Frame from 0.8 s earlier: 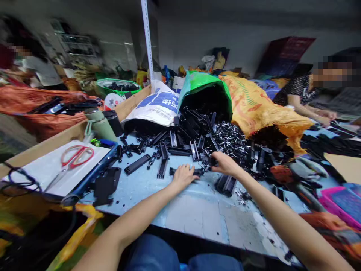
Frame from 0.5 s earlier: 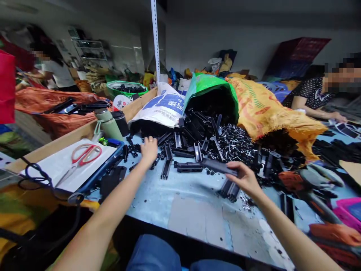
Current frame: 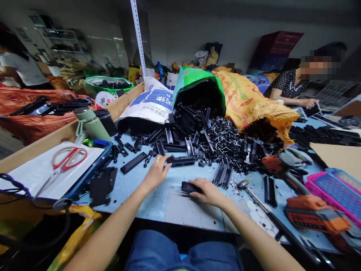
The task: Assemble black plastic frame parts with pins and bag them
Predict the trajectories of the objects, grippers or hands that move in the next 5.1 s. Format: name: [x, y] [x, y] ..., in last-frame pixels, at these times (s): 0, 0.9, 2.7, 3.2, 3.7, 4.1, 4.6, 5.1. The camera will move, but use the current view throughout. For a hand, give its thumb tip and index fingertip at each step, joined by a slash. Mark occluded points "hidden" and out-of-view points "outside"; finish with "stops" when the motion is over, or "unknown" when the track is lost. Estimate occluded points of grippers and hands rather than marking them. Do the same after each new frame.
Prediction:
black plastic channel: [192, 189] [194, 190] [192, 193] [188, 193] [187, 196] [195, 195] stops
short black plastic link: [168, 160] [181, 183] [186, 210] [186, 208] [185, 206] stops
long black plastic arm: hidden hidden hidden [213, 208] [214, 204] [222, 207] stops
left hand: [169, 163]/[169, 157] [180, 187]/[181, 177] [191, 193]/[197, 187] [204, 201]/[206, 190] [209, 210]/[204, 196] [207, 171]/[210, 166] [189, 171]/[191, 171] [190, 174]/[191, 173]

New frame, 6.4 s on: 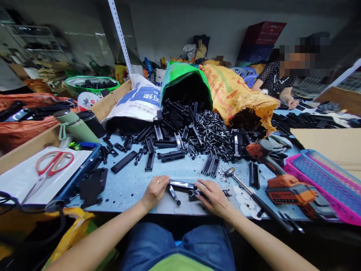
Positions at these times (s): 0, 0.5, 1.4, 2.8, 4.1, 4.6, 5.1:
black plastic channel: [182, 185] [169, 188] [195, 224] [171, 160] stops
long black plastic arm: [209, 195] [209, 197] [212, 225] hidden hidden hidden hidden
black plastic channel: [208, 165] [208, 165] [208, 165] [183, 178] [188, 183] [189, 184] [192, 181]
short black plastic link: hidden hidden hidden [107, 142] [166, 184] [173, 178] [172, 170]
left hand: [166, 184]/[172, 180] [170, 195]/[169, 197] [178, 217]/[186, 223] [124, 142]/[118, 142] [171, 187]/[169, 182] [174, 179]/[176, 171] [174, 171]/[177, 162]
right hand: [197, 196]/[192, 184] [169, 189]/[165, 180] [214, 214]/[210, 224] [177, 172]/[176, 168] [182, 177]/[180, 169] [184, 178]/[180, 168] [186, 175]/[183, 165]

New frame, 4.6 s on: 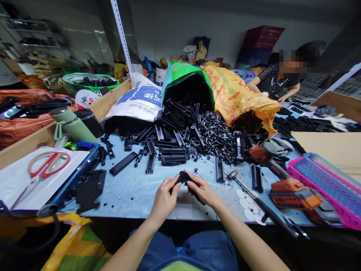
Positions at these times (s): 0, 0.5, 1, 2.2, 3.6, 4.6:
black plastic channel: [193, 187] [197, 184] [199, 182] [191, 190] [178, 192] [187, 194]
short black plastic link: [177, 181] [178, 173] [178, 174] [179, 181] hidden [177, 206]
long black plastic arm: hidden hidden hidden hidden [204, 202] [211, 202]
left hand: [179, 183]/[180, 174] [180, 175]/[183, 165] [180, 173]/[183, 164] [180, 186]/[178, 173] [199, 212]/[196, 188] [192, 168]/[194, 167]
right hand: [189, 182]/[184, 171] [192, 179]/[188, 168] [195, 175]/[190, 163] [189, 178]/[184, 168] [208, 206]/[212, 202] [211, 159]/[209, 158]

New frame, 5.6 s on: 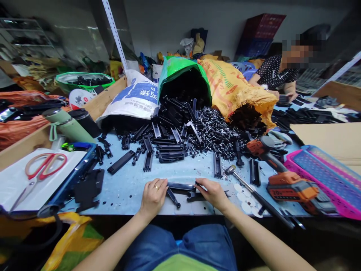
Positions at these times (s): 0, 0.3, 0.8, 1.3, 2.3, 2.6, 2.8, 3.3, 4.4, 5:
black plastic channel: [181, 187] [183, 188] [190, 220] [177, 179] [168, 167] stops
long black plastic arm: [206, 196] [206, 196] [210, 217] hidden hidden hidden hidden hidden hidden hidden
black plastic channel: [218, 166] [218, 166] [218, 166] [216, 160] [193, 179] [194, 177] [192, 175] [192, 179] [195, 174] [187, 173]
short black plastic link: hidden hidden hidden hidden [161, 175] [168, 175] [173, 174] [178, 175] [181, 173] [181, 171]
left hand: [165, 187]/[168, 180] [181, 195]/[185, 183] [179, 211]/[189, 219] [184, 185]/[185, 174] [162, 177]/[163, 171] [166, 176]/[168, 172] [173, 176]/[174, 167] [178, 178]/[180, 168] [182, 174]/[185, 165] [179, 172]/[181, 161]
right hand: [197, 187]/[193, 182] [197, 202]/[195, 186] [213, 203]/[200, 210] [211, 162]/[220, 155] [189, 177]/[192, 170] [188, 174]/[189, 165] [190, 169]/[186, 163] [189, 176]/[183, 165] [194, 174]/[189, 161] [184, 179]/[185, 163]

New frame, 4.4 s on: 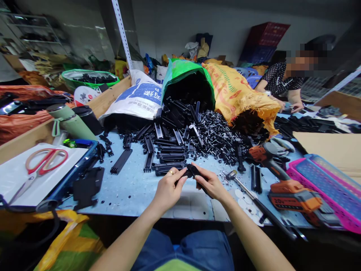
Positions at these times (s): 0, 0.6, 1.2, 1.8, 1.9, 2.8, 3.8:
black plastic channel: [198, 178] [190, 176] [185, 193] [173, 187] [173, 188] [171, 189] [188, 194]
short black plastic link: [184, 175] [184, 174] hidden hidden hidden hidden [178, 205]
long black plastic arm: hidden hidden [197, 131] [199, 197] [198, 197] [200, 199] [212, 203]
left hand: [184, 177]/[188, 168] [182, 175]/[185, 164] [181, 191]/[193, 186] [189, 191]/[188, 183] [193, 201]/[188, 185] [191, 207]/[186, 186] [200, 159]/[202, 159]
right hand: [197, 177]/[192, 164] [187, 183]/[188, 166] [197, 134]/[201, 131] [199, 200]/[203, 196] [198, 200]/[202, 195] [198, 202]/[202, 199] [211, 201]/[212, 196]

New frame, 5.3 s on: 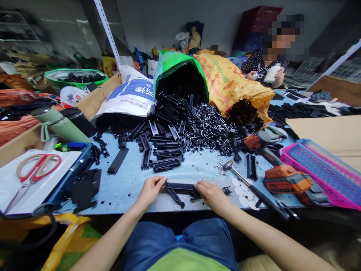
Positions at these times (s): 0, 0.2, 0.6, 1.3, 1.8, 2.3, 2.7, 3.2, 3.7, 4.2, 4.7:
black plastic channel: [180, 187] [180, 186] [180, 186] [184, 186] [197, 237] [167, 172] stops
black plastic channel: hidden hidden hidden hidden hidden [168, 130] [166, 137] [184, 171] [181, 199] [189, 193] [195, 187]
short black plastic link: hidden hidden hidden hidden hidden hidden hidden [117, 153] [158, 182] [176, 184] [179, 189]
left hand: [166, 177]/[168, 178] [166, 177]/[168, 179] [168, 180]/[170, 182] [188, 192]/[187, 183] [172, 241]/[189, 220] [171, 182]/[172, 173] [140, 147]/[138, 148] [125, 151]/[118, 148] [161, 180]/[163, 170] [177, 187]/[177, 175] [180, 191]/[183, 180]
right hand: [201, 189]/[195, 190] [199, 188]/[194, 189] [199, 189]/[194, 189] [202, 197]/[210, 189] [194, 198]/[180, 191] [168, 134]/[169, 132] [168, 134]/[168, 136] [194, 183]/[187, 178] [179, 209]/[173, 194] [188, 183]/[182, 172] [191, 196]/[184, 178]

